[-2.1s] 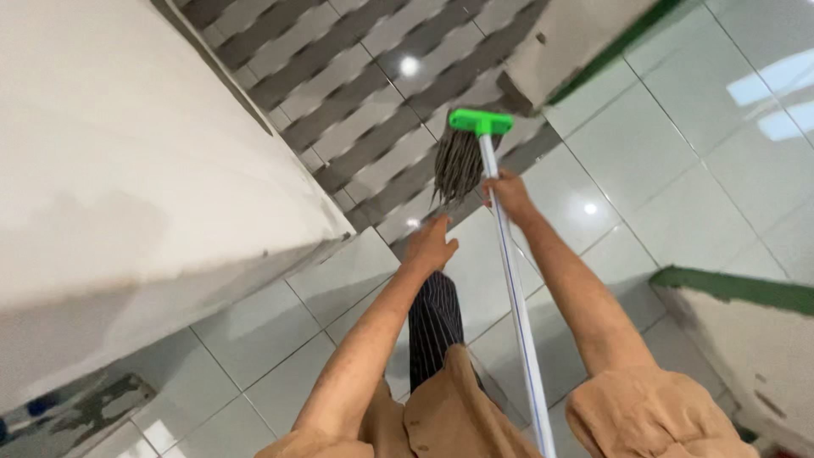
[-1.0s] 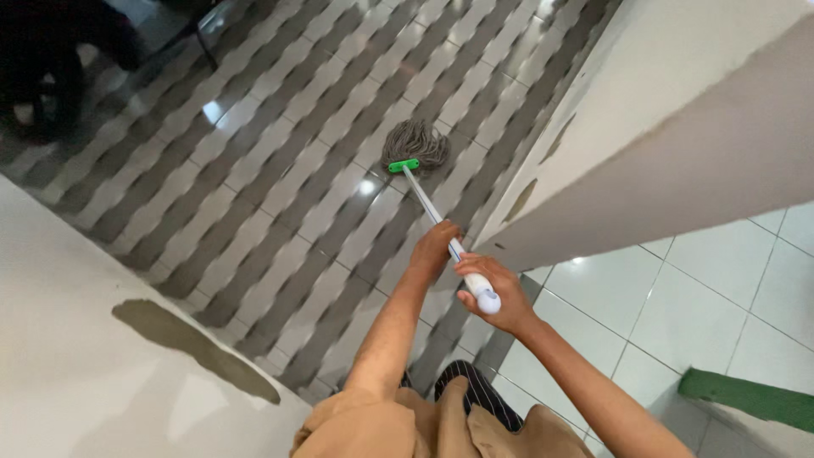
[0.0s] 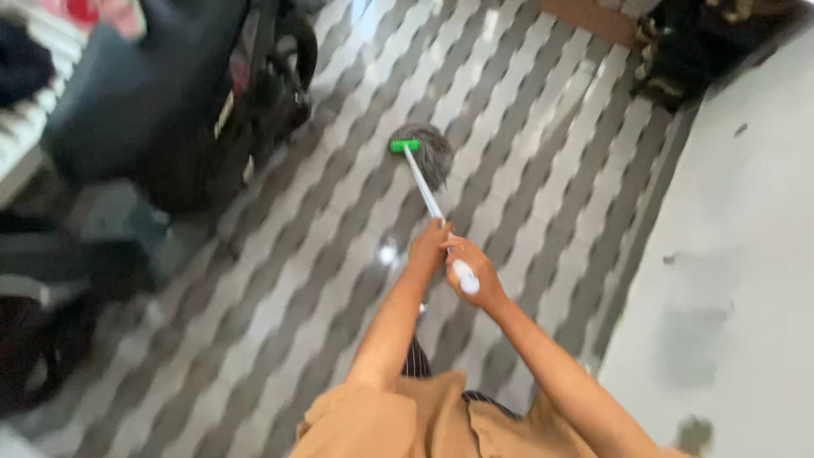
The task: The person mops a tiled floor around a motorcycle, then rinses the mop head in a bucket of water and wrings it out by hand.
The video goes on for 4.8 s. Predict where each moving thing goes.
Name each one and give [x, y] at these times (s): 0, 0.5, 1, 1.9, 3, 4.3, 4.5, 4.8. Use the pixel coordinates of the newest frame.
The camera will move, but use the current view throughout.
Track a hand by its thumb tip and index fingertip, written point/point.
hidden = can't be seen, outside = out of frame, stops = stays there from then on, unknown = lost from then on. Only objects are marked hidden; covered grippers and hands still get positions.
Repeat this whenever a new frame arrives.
string mop with white handle and green head: [426, 193] [413, 47] outside outside outside outside outside outside
left hand: [449, 251]/[451, 237] [441, 111]/[443, 99] [404, 10]/outside outside outside outside outside outside
right hand: [450, 277]/[452, 267] [445, 105]/[443, 91] outside outside outside outside outside outside

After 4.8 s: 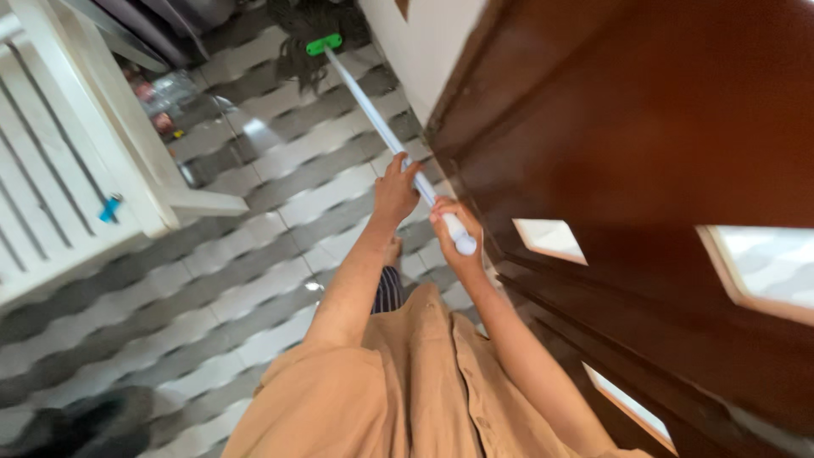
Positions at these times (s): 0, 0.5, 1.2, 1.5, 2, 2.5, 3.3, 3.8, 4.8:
string mop with white handle and green head: [380, 126] [474, 261] [376, 195] [301, 126] [346, 186] [433, 294] [264, 181] [308, 224] [231, 221]
left hand: [412, 191]/[422, 165] [526, 290]/[527, 279] [426, 236]/[428, 223] [354, 191]/[350, 155] [392, 231]/[394, 205] [499, 285]/[499, 278] [324, 221]/[318, 202] [370, 244]/[362, 228] [292, 243]/[284, 230]
right hand: [434, 216]/[438, 216] [609, 362]/[607, 367] [478, 280]/[478, 283] [364, 191]/[366, 186] [409, 273]/[418, 269] [591, 373]/[592, 377] [326, 250]/[329, 245] [385, 291]/[393, 291] [290, 305]/[293, 302]

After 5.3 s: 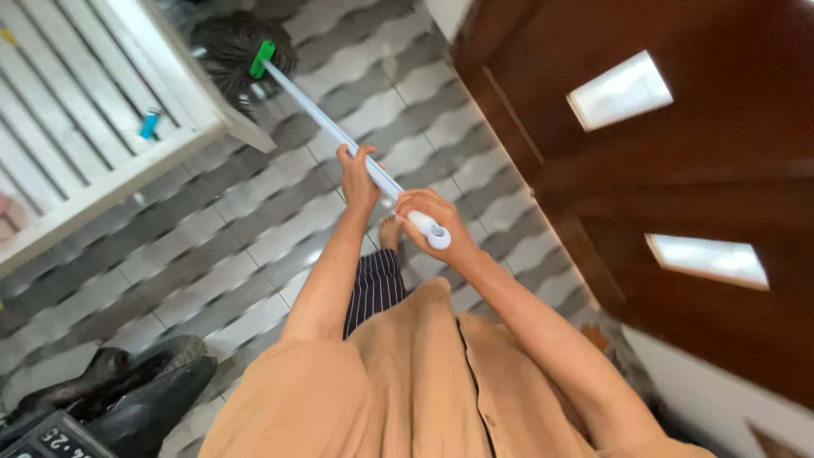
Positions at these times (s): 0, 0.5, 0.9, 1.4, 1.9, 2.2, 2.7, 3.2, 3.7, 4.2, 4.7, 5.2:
string mop with white handle and green head: [331, 127] [458, 244] [463, 267] [350, 95] [257, 29] [251, 133] [278, 322] [285, 161] [320, 72] [375, 252] [462, 417] [470, 429]
left hand: [378, 168]/[371, 150] [470, 277]/[467, 270] [483, 306]/[477, 302] [368, 152]/[365, 151] [275, 101]/[282, 95] [290, 195]/[291, 184] [337, 335]/[328, 335] [311, 215]/[306, 211] [321, 150]/[330, 124] [364, 288]/[375, 285] [418, 435]/[436, 437] [423, 439]/[426, 433]
right hand: [400, 218]/[404, 215] [475, 373]/[482, 376] [503, 399]/[508, 407] [352, 192]/[357, 194] [233, 131]/[251, 125] [240, 243]/[257, 237] [286, 449]/outside [246, 292]/[249, 288] [286, 177]/[282, 161] [310, 375]/[312, 358] outside outside

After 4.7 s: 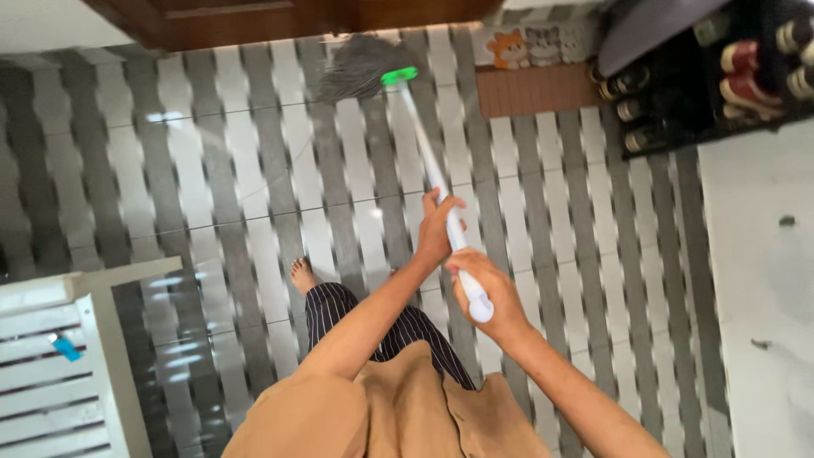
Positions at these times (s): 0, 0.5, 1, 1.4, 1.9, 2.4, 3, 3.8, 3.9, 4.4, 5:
string mop with white handle and green head: [431, 167] [449, 165] [241, 196] [92, 220] [237, 202] [451, 197] [411, 215] [195, 340] [224, 345] [367, 353] [227, 208]
left hand: [456, 226]/[461, 208] [463, 223]/[459, 218] [293, 239]/[287, 239] [176, 243]/[167, 244] [300, 232]/[300, 220] [474, 239]/[478, 229] [435, 250]/[429, 254] [269, 326]/[260, 324] [295, 330]/[287, 331] [420, 328]/[415, 335] [296, 245]/[283, 227]
right hand: [457, 278]/[450, 263] [423, 261]/[430, 261] [220, 315]/[228, 312] [136, 311]/[127, 303] [294, 301]/[281, 294] [476, 308]/[475, 297] [425, 330]/[427, 328] [288, 407]/[278, 405] [320, 411]/[310, 412] [460, 429]/[459, 428] [282, 277]/[280, 272]

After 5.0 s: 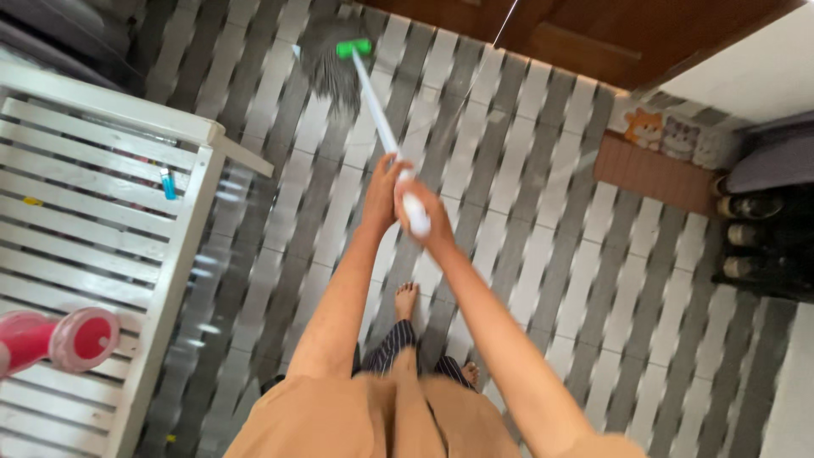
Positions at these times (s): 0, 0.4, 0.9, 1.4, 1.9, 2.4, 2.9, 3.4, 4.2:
string mop with white handle and green head: [382, 126] [393, 179] [494, 361] [481, 261] [492, 164] [532, 336] [583, 336] [589, 201] [705, 441]
left hand: [410, 191]/[409, 170] [412, 235]/[417, 220] [516, 349]/[511, 349] [486, 279]/[480, 278] [487, 227]/[501, 205] [530, 348]/[534, 342] [567, 340]/[566, 340] [557, 248]/[573, 231] [677, 426]/[669, 428]
right hand: [399, 206]/[400, 201] [412, 282]/[422, 280] outside [506, 395]/[507, 402] [498, 243]/[505, 243] outside outside [599, 285]/[607, 286] outside

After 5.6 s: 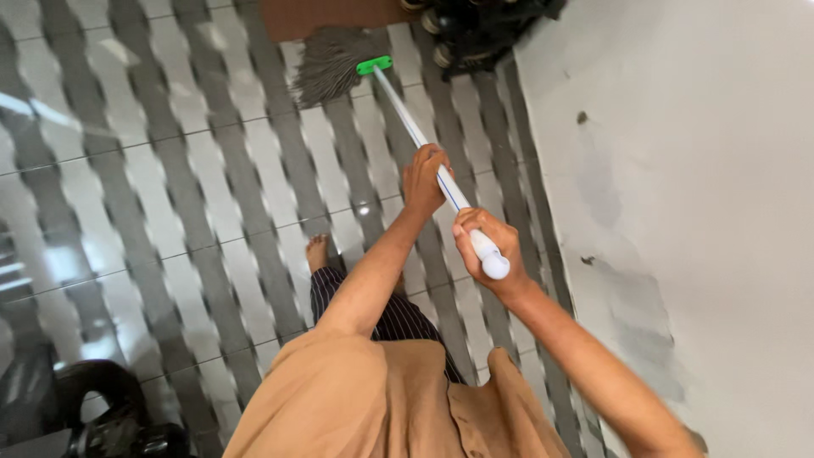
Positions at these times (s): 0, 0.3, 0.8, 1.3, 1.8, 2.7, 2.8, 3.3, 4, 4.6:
string mop with white handle and green head: [418, 140] [447, 167] [271, 235] [60, 294] outside outside outside outside outside outside
left hand: [449, 172]/[445, 168] [465, 205]/[462, 202] [332, 248]/[324, 253] [165, 276]/[161, 281] [89, 282]/[83, 291] outside outside outside outside outside
right hand: [452, 229]/[460, 235] [460, 260]/[468, 268] [285, 355]/[299, 365] [111, 383]/[123, 379] [63, 347]/[57, 338] outside outside outside outside outside

